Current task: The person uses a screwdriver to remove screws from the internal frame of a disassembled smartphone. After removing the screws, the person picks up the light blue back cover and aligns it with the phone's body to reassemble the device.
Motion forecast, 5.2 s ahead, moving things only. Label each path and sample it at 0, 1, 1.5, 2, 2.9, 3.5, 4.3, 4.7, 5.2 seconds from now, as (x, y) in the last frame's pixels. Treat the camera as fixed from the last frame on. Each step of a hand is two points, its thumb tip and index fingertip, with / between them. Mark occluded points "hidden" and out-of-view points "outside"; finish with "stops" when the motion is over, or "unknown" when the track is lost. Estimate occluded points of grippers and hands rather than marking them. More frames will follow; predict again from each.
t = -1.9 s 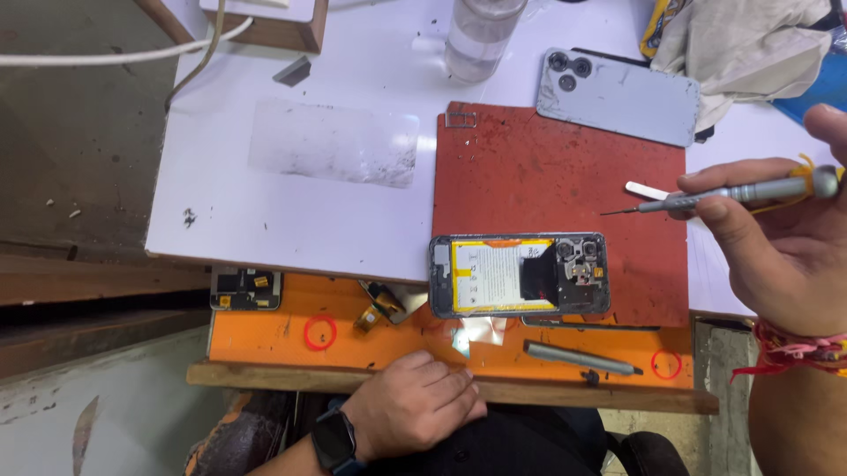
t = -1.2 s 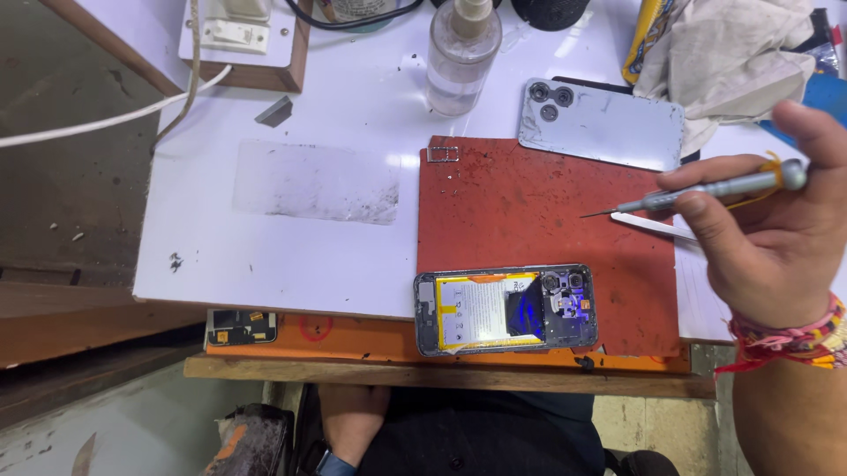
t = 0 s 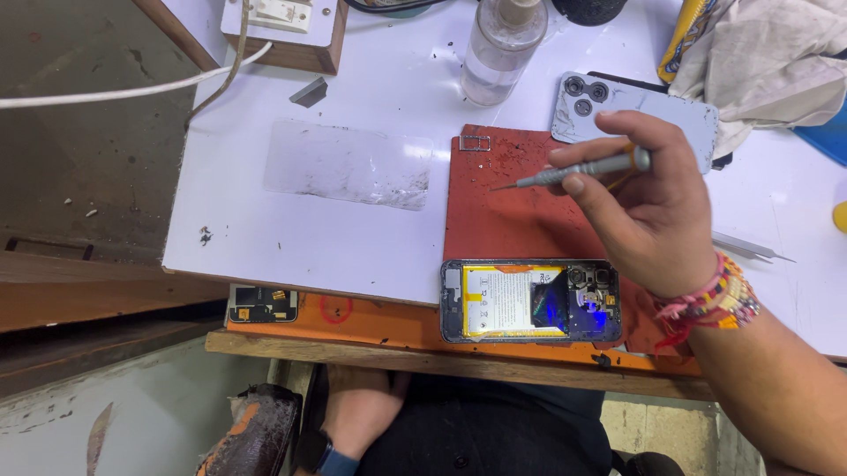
grey precision screwdriver: (582, 171) (684, 363) (678, 374) (654, 379) (553, 264) (525, 252) (539, 218) stops
left hand: (407, 368)/(392, 351) (553, 377)/(552, 349) (541, 373)/(545, 352) (529, 371)/(529, 352) (469, 338)/(459, 310) stops
right hand: (575, 184)/(605, 126) (680, 371)/(734, 310) (668, 387)/(721, 327) (648, 398)/(683, 340) (553, 277)/(563, 220) (525, 270)/(523, 209) (531, 224)/(548, 174) stops

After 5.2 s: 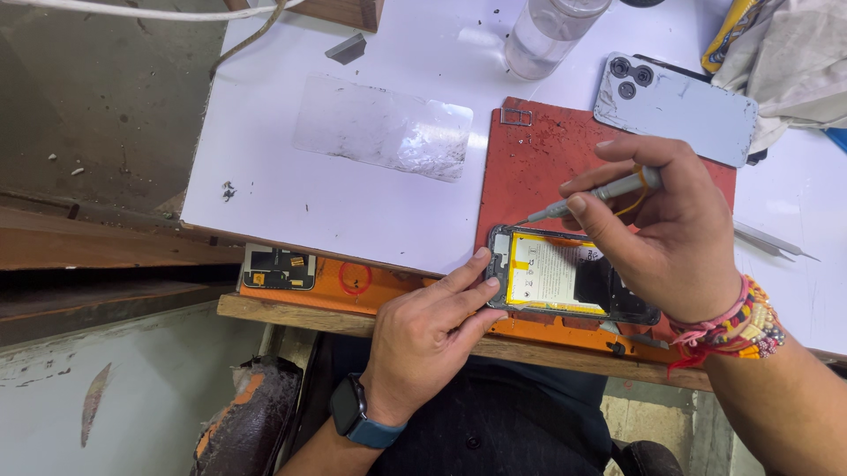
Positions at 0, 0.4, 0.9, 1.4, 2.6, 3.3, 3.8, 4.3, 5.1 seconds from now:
grey precision screwdriver: (592, 197) (576, 198) (554, 200) (553, 201) (687, 117) (619, 134) (592, 272) (590, 293) (585, 300)
left hand: (502, 317)/(495, 284) (499, 315)/(492, 285) (498, 318)/(488, 288) (499, 318)/(490, 288) (497, 315)/(491, 283) (498, 316)/(492, 282) (494, 303)/(480, 262) (490, 304)/(488, 282) (494, 308)/(487, 270)
right hand: (581, 201)/(604, 152) (553, 260)/(545, 234) (522, 229)/(537, 186) (530, 229)/(556, 187) (648, 124)/(706, 82) (597, 139)/(645, 110) (580, 292)/(611, 248) (577, 311)/(610, 274) (554, 325)/(587, 289)

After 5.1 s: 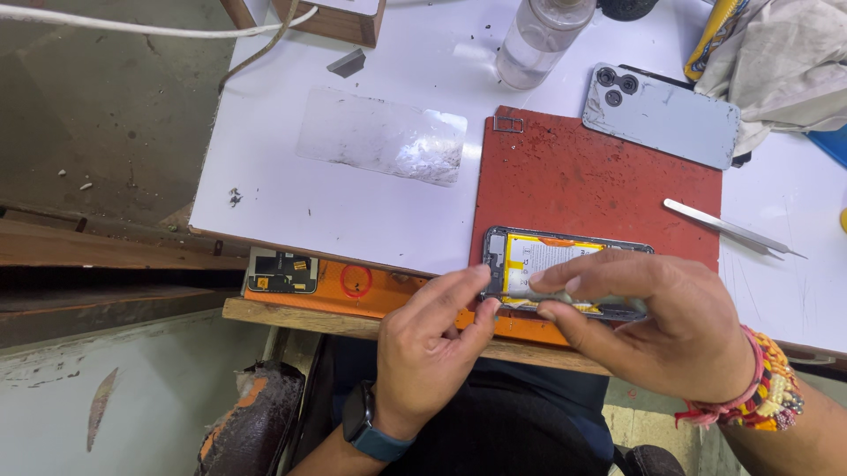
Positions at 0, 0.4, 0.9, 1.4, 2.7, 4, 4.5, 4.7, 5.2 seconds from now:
grey precision screwdriver: (580, 295) (560, 254) (522, 253) (524, 238) (545, 228) (556, 246) (554, 271) (552, 275) (567, 256)
left hand: (493, 307)/(485, 269) (497, 310)/(473, 248) (499, 308)/(475, 246) (499, 304)/(476, 246) (498, 306)/(476, 248) (485, 290)/(488, 263) (486, 291)/(486, 265) (485, 292)/(486, 266) (493, 297)/(473, 244)
right hand: (551, 320)/(581, 284) (542, 277)/(566, 235) (538, 279)/(526, 255) (505, 262)/(515, 210) (535, 259)/(548, 220) (547, 264)/(565, 221) (536, 287)/(560, 255) (537, 292)/(557, 257) (555, 278)/(577, 242)

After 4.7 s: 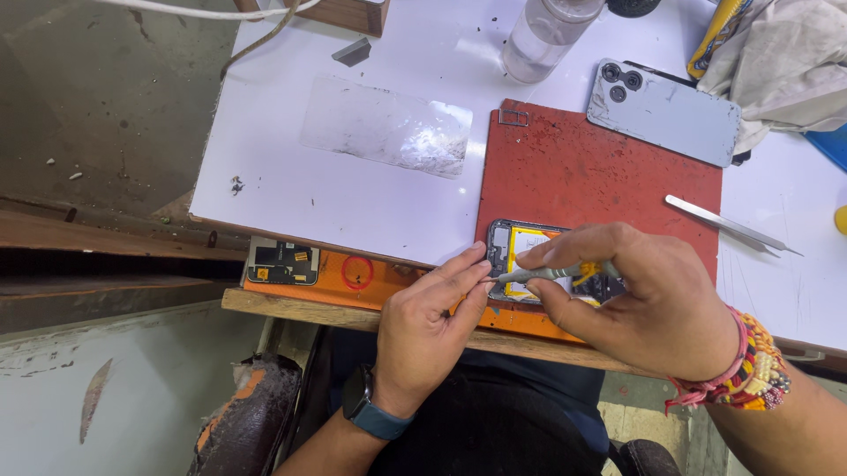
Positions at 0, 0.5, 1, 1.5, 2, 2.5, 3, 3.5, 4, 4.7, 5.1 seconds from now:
grey precision screwdriver: (556, 271) (572, 252) (560, 262) (555, 273) (552, 284) (551, 284) (553, 276) (547, 271) (560, 275) (557, 281) (546, 289)
left hand: (487, 287)/(487, 261) (495, 292)/(475, 239) (502, 297)/(476, 237) (499, 293)/(488, 250) (489, 292)/(493, 265) (490, 291)/(492, 267) (497, 294)/(488, 254) (498, 296)/(489, 254) (497, 293)/(491, 257) (492, 293)/(491, 265) (493, 295)/(492, 267)
right hand: (540, 287)/(562, 253) (559, 274)/(582, 238) (547, 285)/(563, 243) (550, 292)/(566, 255) (547, 302)/(559, 267) (547, 301)/(559, 269) (552, 296)/(562, 266) (544, 292)/(553, 263) (551, 296)/(576, 258) (544, 300)/(578, 263) (540, 314)/(566, 284)

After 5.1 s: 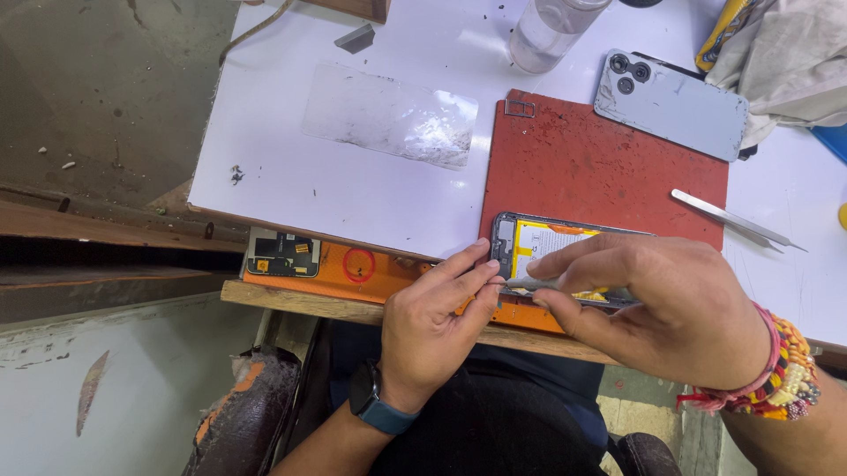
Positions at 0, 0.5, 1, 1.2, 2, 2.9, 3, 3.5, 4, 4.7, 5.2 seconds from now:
grey precision screwdriver: (553, 283) (556, 262) (551, 261) (554, 263) (553, 276) (553, 266) (552, 266) (551, 264) (543, 246) (550, 246) (552, 237)
left hand: (497, 289)/(495, 260) (506, 289)/(481, 237) (507, 292)/(482, 240) (506, 291)/(481, 239) (497, 282)/(496, 257) (504, 287)/(485, 241) (504, 287)/(485, 241) (513, 294)/(486, 242) (513, 304)/(493, 263) (518, 303)/(480, 235) (517, 301)/(481, 234)
right hand: (546, 308)/(574, 279) (551, 283)/(577, 256) (547, 282)/(572, 256) (552, 284)/(575, 258) (555, 297)/(578, 275) (554, 292)/(578, 267) (550, 292)/(571, 264) (550, 289)/(557, 260) (540, 277)/(541, 212) (545, 284)/(536, 228) (546, 268)/(559, 230)

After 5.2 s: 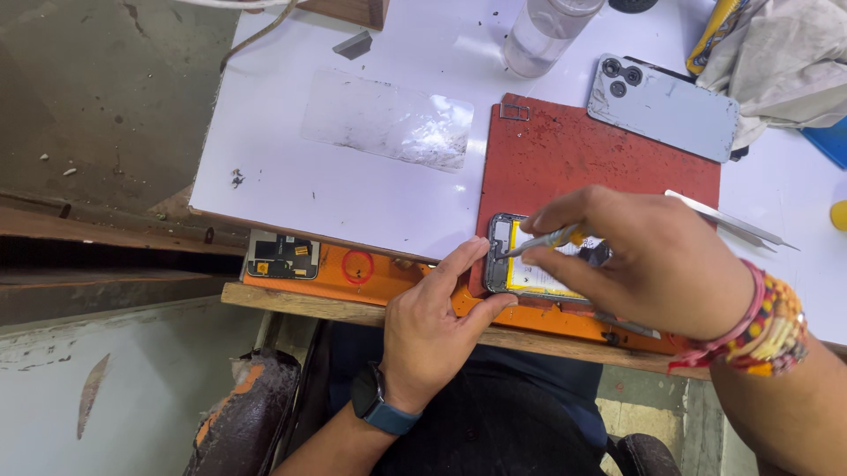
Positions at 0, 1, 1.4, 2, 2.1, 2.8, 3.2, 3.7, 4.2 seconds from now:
grey precision screwdriver: (548, 239) (612, 120) (605, 236) (620, 276) (619, 281) (612, 287) (575, 288) (565, 286) (558, 283)
left hand: (514, 302)/(477, 237) (515, 301)/(481, 243) (503, 301)/(489, 258) (508, 316)/(500, 291) (509, 321)/(500, 294) (517, 319)/(495, 279) (515, 313)/(494, 265) (515, 309)/(494, 263) (513, 305)/(496, 264)
right hand: (542, 269)/(554, 232) (596, 124)/(639, 98) (601, 241)/(633, 205) (614, 275)/(656, 247) (609, 282)/(653, 257) (600, 291)/(645, 264) (561, 307)/(596, 276) (550, 303)/(577, 277) (556, 311)/(577, 269)

